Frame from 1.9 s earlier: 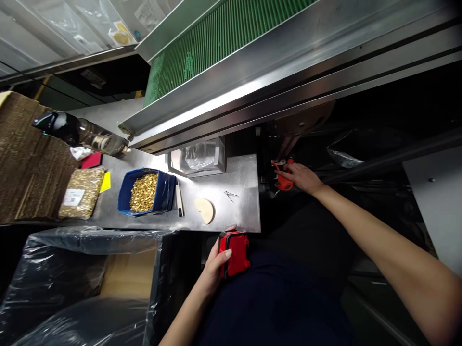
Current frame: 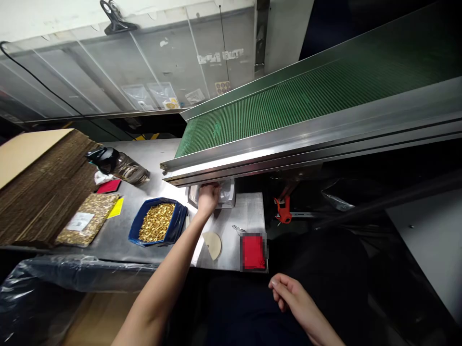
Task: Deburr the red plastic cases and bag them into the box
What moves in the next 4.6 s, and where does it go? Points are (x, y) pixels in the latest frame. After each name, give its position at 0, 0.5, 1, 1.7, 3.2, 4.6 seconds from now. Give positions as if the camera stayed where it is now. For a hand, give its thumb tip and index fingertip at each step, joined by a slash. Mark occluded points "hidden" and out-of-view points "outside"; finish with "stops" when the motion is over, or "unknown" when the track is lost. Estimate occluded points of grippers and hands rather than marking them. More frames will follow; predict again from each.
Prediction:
red and black plastic case: (253, 252) (253, 252) (253, 252) (253, 252) (267, 288) (283, 277)
clear plastic bag: hidden (250, 241) (275, 245) (275, 265) (262, 270) (279, 264)
right hand: (270, 278)/(270, 292) (256, 248)/(259, 244) (273, 263)/(273, 256) (274, 271)/(278, 264) (288, 312)/(284, 312) (288, 293)/(286, 292)

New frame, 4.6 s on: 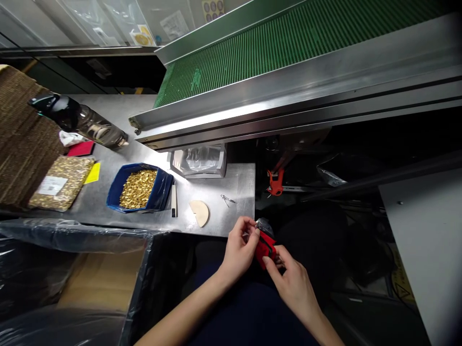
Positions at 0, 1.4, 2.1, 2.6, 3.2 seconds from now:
red and black plastic case: (264, 247) (242, 243) (242, 263) stops
clear plastic bag: (262, 234) (235, 245) (246, 258) (242, 267) (239, 271)
left hand: (258, 230)/(256, 227) (215, 237)/(212, 242) (245, 276)/(254, 240) (250, 240)/(258, 241) (254, 262)/(261, 244)
right hand: (267, 259)/(266, 257) (255, 268)/(246, 272) (257, 247)/(259, 250) (262, 257)/(250, 243) (262, 255)/(250, 246)

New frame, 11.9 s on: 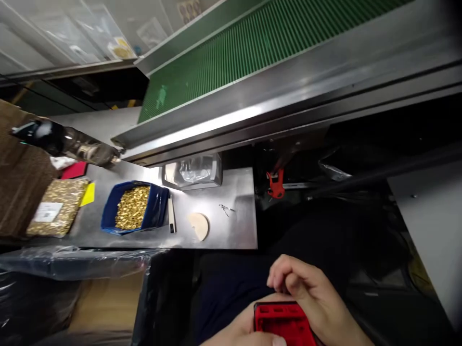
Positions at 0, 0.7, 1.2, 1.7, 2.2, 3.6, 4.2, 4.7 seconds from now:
red and black plastic case: (283, 326) outside outside outside (272, 343) outside outside outside
small metal nail clipper: (227, 210) (227, 210) (227, 210) (227, 210) (227, 210) (265, 307) stops
left hand: (287, 335)/(301, 325) (289, 336)/(309, 331) (287, 335)/(302, 332) (287, 341)/(306, 338) (259, 305)/(298, 309) (273, 345)/(285, 321) outside/(299, 329) outside/(298, 321)
right hand: (288, 276)/(276, 294) (292, 271)/(289, 304) (296, 278)/(296, 308) (315, 288)/(313, 319) (302, 245)/(296, 247) (278, 317)/(266, 300) (281, 319)/(270, 311) (289, 320)/(276, 310)

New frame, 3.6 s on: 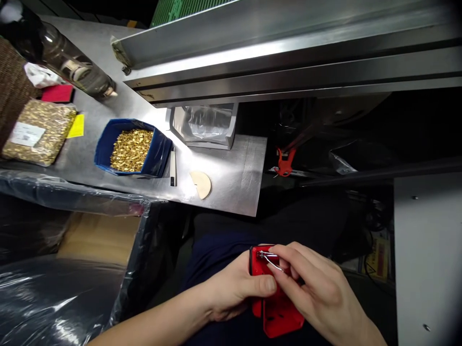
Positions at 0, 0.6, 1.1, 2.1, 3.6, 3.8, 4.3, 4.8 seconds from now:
red and black plastic case: (276, 293) (277, 296) (277, 296) (277, 297) (276, 300) (266, 293) (273, 272) (267, 247)
small metal nail clipper: (270, 258) (270, 259) (274, 260) (283, 261) (237, 172) (232, 173) stops
left hand: (280, 286)/(286, 271) (287, 294)/(297, 279) (276, 289)/(296, 273) (280, 298)/(301, 286) (268, 316)/(283, 249) outside/(278, 247) (274, 295)/(278, 230) (254, 217)/(265, 215)
right hand: (276, 268)/(267, 254) (279, 270)/(269, 263) (287, 271)/(277, 262) (289, 272)/(285, 262) (236, 178)/(237, 172) (232, 180)/(234, 167) (316, 279)/(302, 259) (278, 273)/(272, 276)

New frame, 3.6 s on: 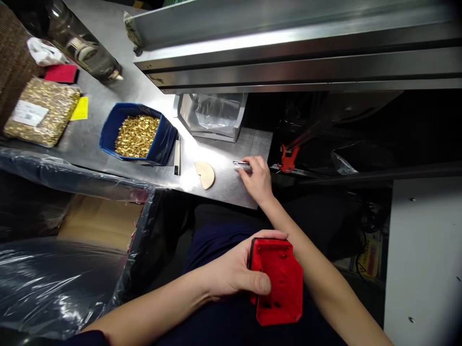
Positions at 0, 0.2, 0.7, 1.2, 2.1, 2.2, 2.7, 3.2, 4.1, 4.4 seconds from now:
red and black plastic case: (277, 282) (269, 275) (275, 257) (269, 236) (269, 248) (267, 249) (263, 242) (266, 218) (265, 227) (264, 230)
left hand: (272, 293)/(285, 237) (270, 321)/(281, 235) (277, 276)/(280, 220) (258, 206)/(269, 205) (270, 223)/(284, 227) (262, 217)/(280, 223) (264, 215)/(275, 219) (267, 223)/(264, 196) (267, 226)/(268, 208) (260, 215)/(267, 210)
right hand: (239, 170)/(241, 165) (236, 172)/(238, 159) (315, 265)/(303, 248) (278, 260)/(273, 262) (272, 247)/(270, 262) (270, 249)/(269, 263) (269, 246)/(262, 246) (267, 234)/(259, 227) (265, 247)/(257, 246) (264, 251)/(261, 258)

